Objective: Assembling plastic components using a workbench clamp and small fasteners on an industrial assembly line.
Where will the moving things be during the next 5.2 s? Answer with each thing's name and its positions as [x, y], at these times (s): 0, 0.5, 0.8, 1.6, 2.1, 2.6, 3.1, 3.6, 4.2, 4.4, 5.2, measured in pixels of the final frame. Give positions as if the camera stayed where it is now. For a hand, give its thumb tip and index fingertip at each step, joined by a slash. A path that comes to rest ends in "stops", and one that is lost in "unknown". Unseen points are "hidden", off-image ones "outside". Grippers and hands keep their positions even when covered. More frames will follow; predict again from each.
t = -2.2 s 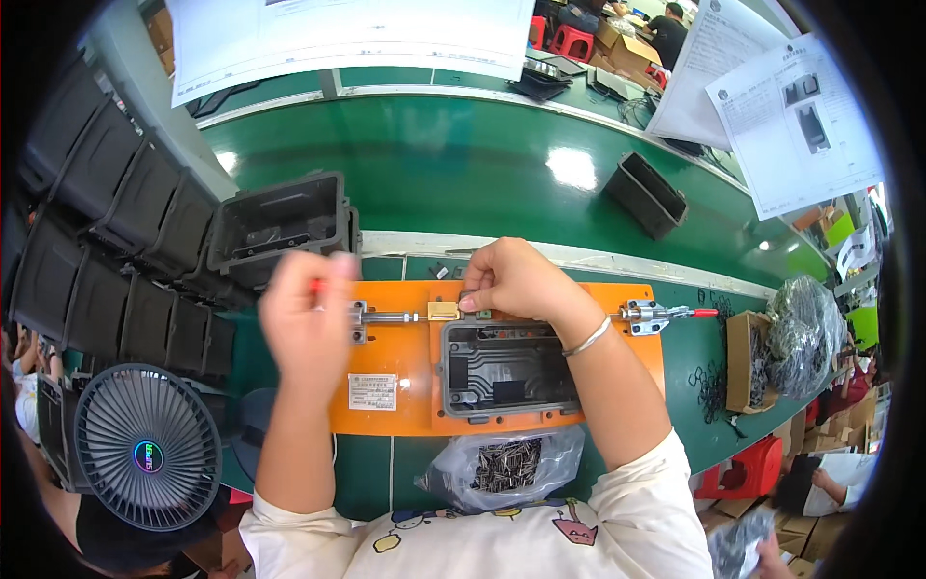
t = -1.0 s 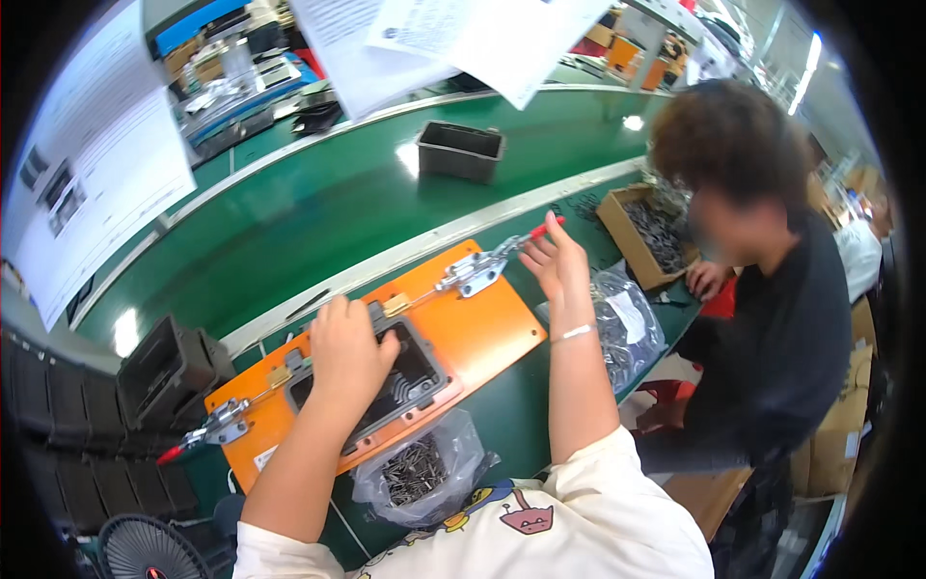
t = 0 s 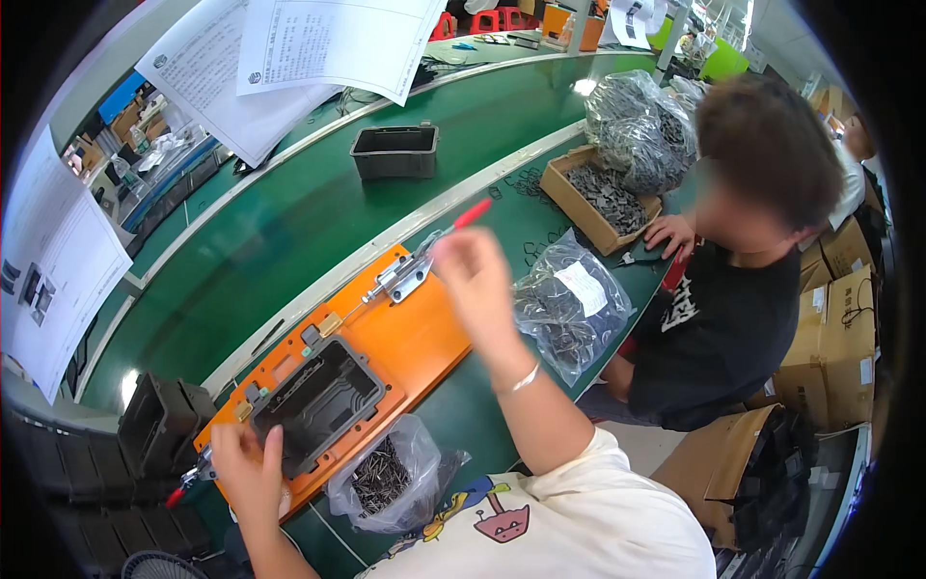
gray plastic box: [315, 405] [293, 404] [329, 409] [331, 380] [320, 389] [324, 410] [342, 403] [345, 405] [349, 404] [347, 399] [291, 364]
red-handled toggle clamp: [417, 262] [414, 258] [414, 258] [414, 258] [414, 258] [414, 258] [428, 265] [400, 259] [397, 276] [401, 274] [417, 261]
left hand: [277, 432]/[250, 440] [249, 452]/[234, 463] [283, 446]/[267, 456] [283, 440]/[269, 453] [250, 428]/[240, 450] [270, 440]/[252, 442] [333, 359]/[309, 352] [340, 358]/[311, 354] [339, 356]/[311, 352] [339, 353]/[309, 350] [215, 446]/[195, 448]
right hand: [431, 258]/[440, 248] [348, 357]/[349, 328] [376, 395]/[363, 363] [361, 339]/[352, 303] [352, 343]/[347, 317] [356, 364]/[354, 318] [488, 184]/[474, 204] [379, 201]/[393, 232] [341, 285]/[360, 286] [341, 275]/[360, 280] [332, 299]/[330, 275]

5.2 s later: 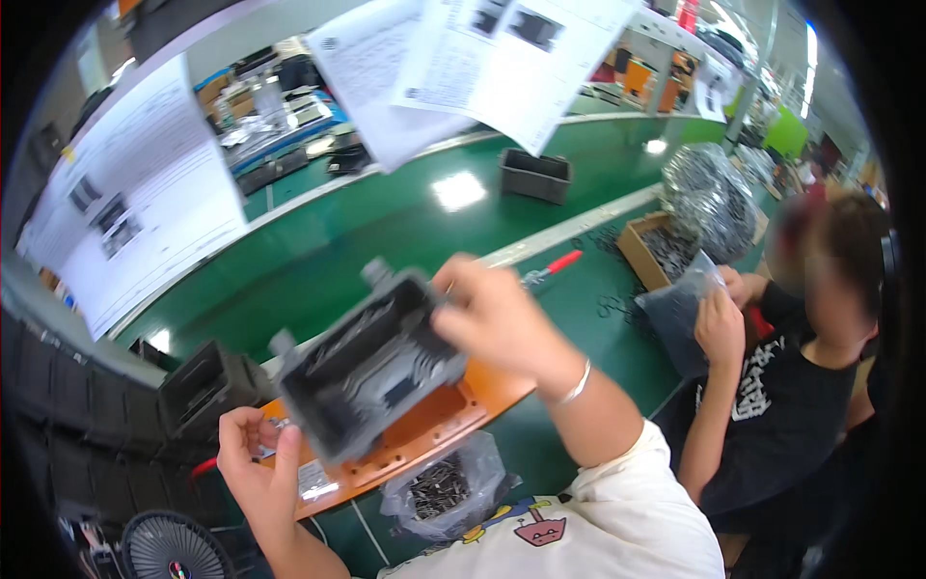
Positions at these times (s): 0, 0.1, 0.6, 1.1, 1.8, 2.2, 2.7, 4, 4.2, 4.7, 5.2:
gray plastic box: [369, 365] [372, 268] [430, 216] stops
gray plastic box: [200, 385] [200, 385] [201, 385] [316, 477] [370, 396] [384, 400] [381, 395] [363, 375] [357, 363] [356, 355] [380, 389]
left hand: [288, 426]/[263, 423] [252, 421]/[231, 418] [234, 411]/[211, 390] [205, 471]/[301, 447] [355, 446]/[336, 436] [378, 458]/[328, 416] [363, 462]/[351, 416] [374, 354]/[361, 333] [368, 347]/[357, 324] [372, 340]/[364, 325] [454, 425]/[425, 413]
right hand: [446, 313]/[445, 291] [443, 243]/[446, 232] [425, 254]/[434, 224] [376, 490]/[334, 432] [414, 449]/[409, 430] [557, 352]/[560, 339] [544, 361]/[551, 352] [563, 339]/[560, 335] [563, 339]/[560, 335] [556, 344]/[556, 338] [561, 352]/[564, 346]

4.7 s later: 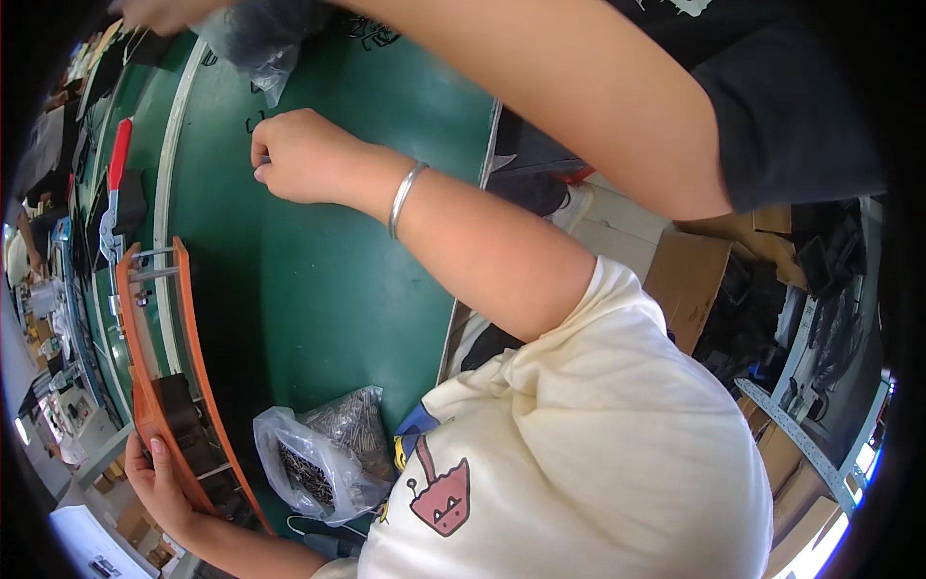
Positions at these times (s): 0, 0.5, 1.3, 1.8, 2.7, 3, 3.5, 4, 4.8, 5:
gray plastic box: [181, 423] [204, 439] [208, 451] [208, 451] [211, 448] [224, 424] stops
small gray latch clip: hidden hidden hidden hidden [171, 428] [194, 431] stops
left hand: [151, 438]/[148, 420] [252, 416]/[230, 432] [276, 503]/[267, 511] [281, 498]/[277, 504] [237, 470]/[225, 473] [257, 443]/[246, 446] [253, 444]/[242, 446] [349, 464]/[337, 461] [342, 470]/[334, 466] [300, 518]/[289, 515]
right hand: [266, 180]/[267, 169] [285, 177]/[283, 164] [201, 178]/[207, 179] [192, 168]/[194, 162] [166, 446]/[160, 438] [190, 447]/[181, 440] [187, 444]/[170, 435] [333, 448]/[333, 443] [206, 465]/[196, 464] [202, 448]/[179, 439]

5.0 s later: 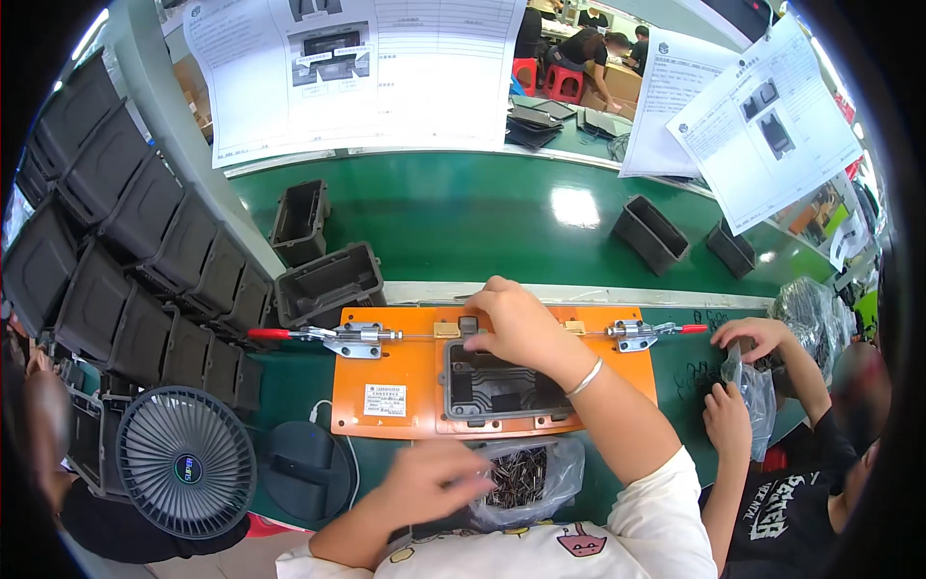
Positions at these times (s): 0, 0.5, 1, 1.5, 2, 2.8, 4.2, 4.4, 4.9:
red-handled toggle clamp: [328, 337] [329, 342] [356, 327] [357, 330] [364, 331] [349, 329] [378, 335] [378, 335] [352, 328]
left hand: [482, 482]/[480, 470] [244, 326]/[253, 327] [345, 273]/[343, 295] [343, 277]/[345, 298] [362, 288]/[361, 308] [361, 282]/[358, 301] [403, 312]/[409, 307] [403, 313]/[409, 309] [321, 333]/[291, 320]

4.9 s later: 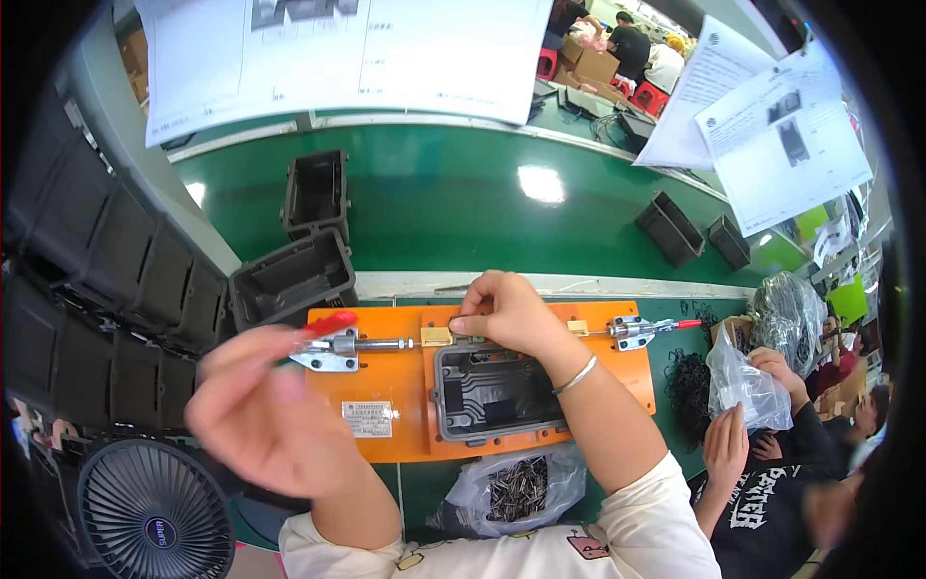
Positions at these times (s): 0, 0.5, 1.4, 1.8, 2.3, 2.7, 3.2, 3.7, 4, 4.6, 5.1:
red-handled toggle clamp: [326, 342] [296, 346] stops
left hand: [291, 370]/[249, 359] [313, 285]/[257, 259] [283, 321]/[238, 304] [198, 350]/[201, 342] [185, 321]/[229, 315] [183, 325]/[209, 309] [194, 364]/[218, 368] [194, 363]/[215, 362] [240, 376]/[238, 362] [201, 386]/[158, 372] [156, 320]/[87, 348]
right hand: [455, 326]/[470, 319] [452, 321]/[470, 319] [343, 300]/[345, 287] [337, 306]/[346, 293] [344, 304]/[346, 286] stops

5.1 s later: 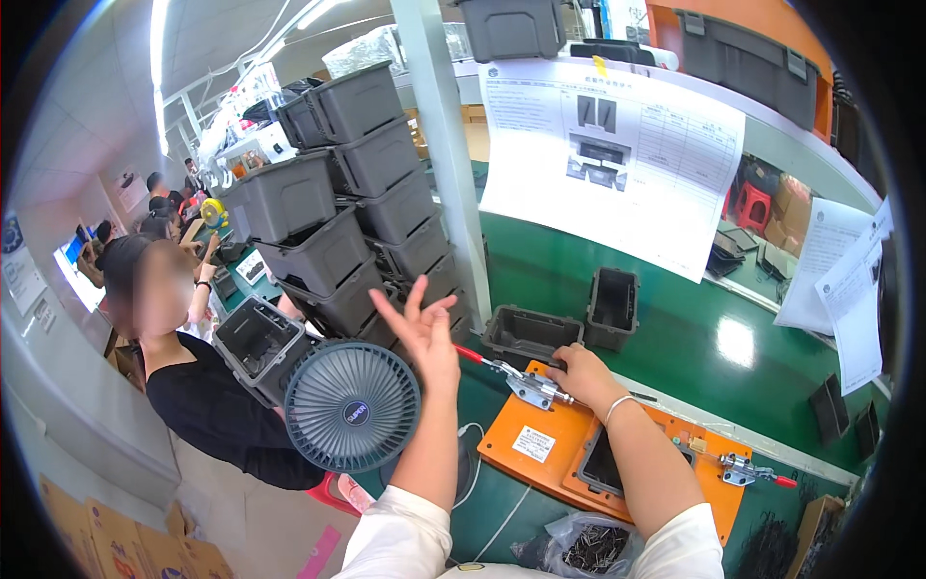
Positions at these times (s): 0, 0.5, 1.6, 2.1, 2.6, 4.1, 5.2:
gray plastic box: [612, 305] [612, 305] [612, 305] [614, 311] [617, 303] [532, 275] [532, 275]
left hand: [440, 306]/[370, 290] [593, 531]/[619, 537] outside [607, 574]/outside [577, 527]/[635, 561] [565, 542]/[594, 516] [622, 507]/[618, 483]
right hand: [551, 371]/[557, 361] [551, 371]/[558, 359] [547, 370]/[548, 351] [614, 327]/[628, 315] [624, 322]/[631, 317] [669, 535]/[685, 524] [751, 521]/[784, 513]

